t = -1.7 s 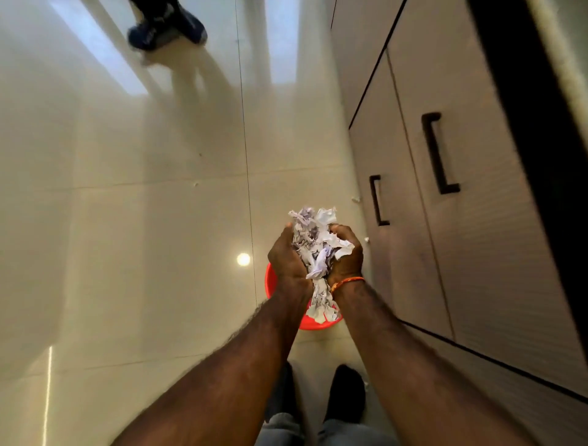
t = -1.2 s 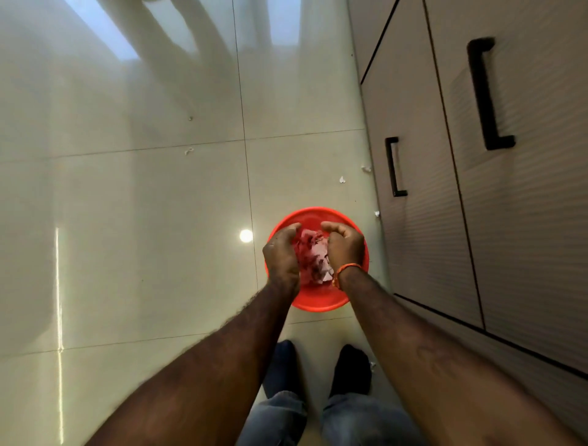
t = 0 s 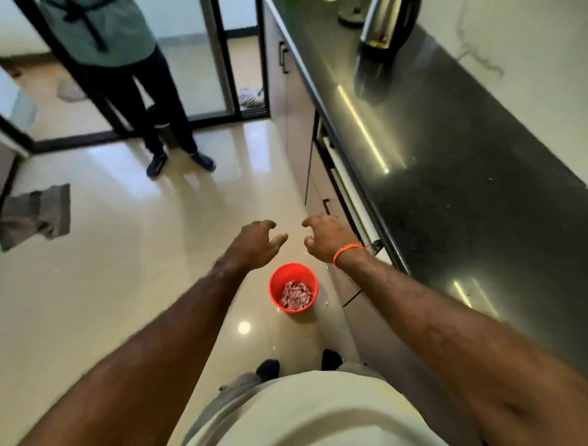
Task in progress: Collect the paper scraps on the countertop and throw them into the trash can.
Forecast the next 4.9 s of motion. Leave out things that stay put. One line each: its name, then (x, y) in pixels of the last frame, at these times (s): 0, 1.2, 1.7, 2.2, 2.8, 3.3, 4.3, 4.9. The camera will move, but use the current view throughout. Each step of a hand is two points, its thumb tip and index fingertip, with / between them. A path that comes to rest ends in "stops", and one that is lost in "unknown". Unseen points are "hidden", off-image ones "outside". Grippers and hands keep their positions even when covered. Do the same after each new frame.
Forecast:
left hand: (286, 235)/(272, 225) (570, 445)/outside outside outside outside outside outside outside
right hand: (308, 239)/(304, 224) outside outside outside outside outside outside outside

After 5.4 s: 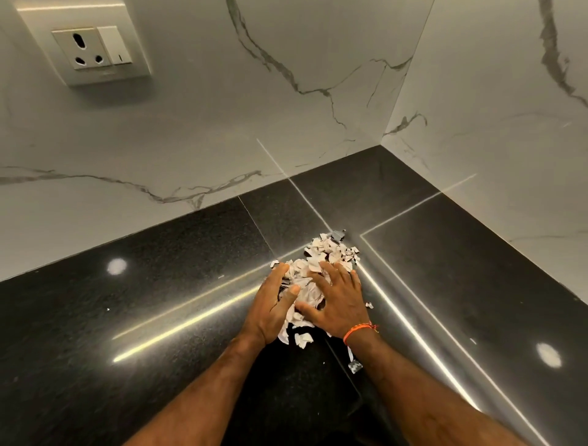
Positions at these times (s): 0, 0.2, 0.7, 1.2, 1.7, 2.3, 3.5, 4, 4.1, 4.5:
bunch of white paper scraps: (311, 276) (303, 275) (292, 268) (293, 273) (298, 272) (294, 249) (56, 405) outside outside outside
left hand: (297, 286)/(288, 264) (294, 279)/(291, 260) (285, 245)/(292, 248) (284, 255)/(280, 251) (283, 260)/(286, 249) (278, 237)/(281, 230) (2, 422)/(9, 397) outside unknown
right hand: (299, 303)/(310, 272) (311, 286)/(312, 271) (290, 255)/(281, 254) (328, 227)/(325, 236) (312, 241)/(299, 242) (321, 224)/(297, 226) (5, 392)/(22, 387) outside outside unknown

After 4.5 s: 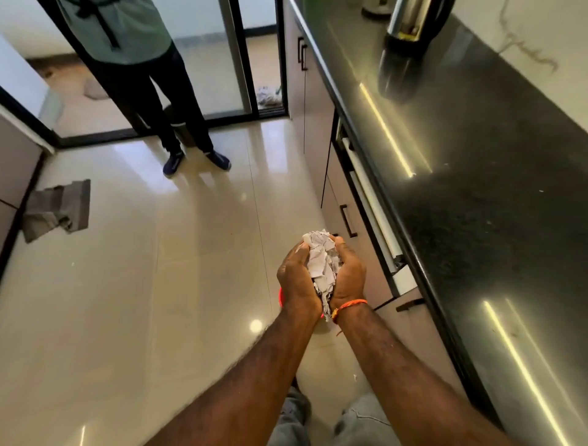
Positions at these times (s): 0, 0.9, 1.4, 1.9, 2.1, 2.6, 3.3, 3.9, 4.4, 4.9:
bunch of white paper scraps: (322, 263) (303, 292) (303, 301) (303, 301) (303, 301) (303, 301) hidden hidden hidden hidden
left hand: (310, 249)/(317, 242) (293, 280)/(302, 285) (292, 265)/(289, 272) (277, 250)/(265, 246) (275, 242)/(265, 233) (341, 211)/(335, 182) outside outside outside outside
right hand: (331, 238)/(320, 239) (311, 276)/(303, 290) (294, 275)/(295, 282) (285, 246)/(287, 243) (304, 235)/(302, 229) (411, 230)/(419, 208) outside outside outside outside

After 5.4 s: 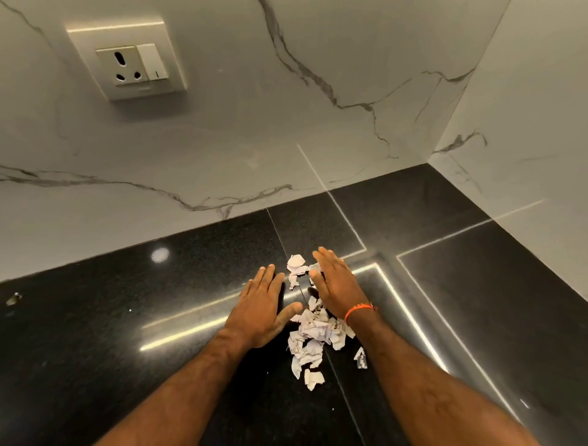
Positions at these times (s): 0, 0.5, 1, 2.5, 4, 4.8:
bunch of white paper scraps: (315, 326) (311, 328) (296, 340) (238, 328) (213, 349) (213, 333)
left hand: (299, 303)/(281, 270) (289, 308)/(272, 278) (268, 310)/(270, 294) (215, 300)/(234, 292) (209, 323)/(227, 313) (198, 306)/(219, 298)
right hand: (314, 270)/(316, 250) (313, 270)/(306, 274) (282, 365)/(294, 301) (297, 318)/(325, 302) (243, 293)/(254, 317) (273, 300)/(282, 294)

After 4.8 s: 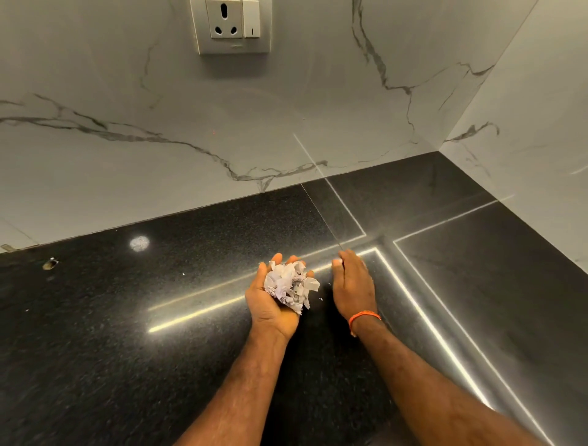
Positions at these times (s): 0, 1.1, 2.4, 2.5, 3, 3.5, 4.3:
bunch of white paper scraps: (290, 285) (253, 290) (265, 282) (253, 279) (125, 363) outside outside
left hand: (267, 264)/(285, 257) (228, 276)/(245, 263) (237, 267)/(253, 255) (222, 264)/(237, 251) (62, 384)/(82, 352) outside outside
right hand: (336, 259)/(336, 257) (295, 303)/(282, 279) (283, 267)/(289, 253) (268, 264)/(274, 248) (133, 331)/(127, 308) outside outside

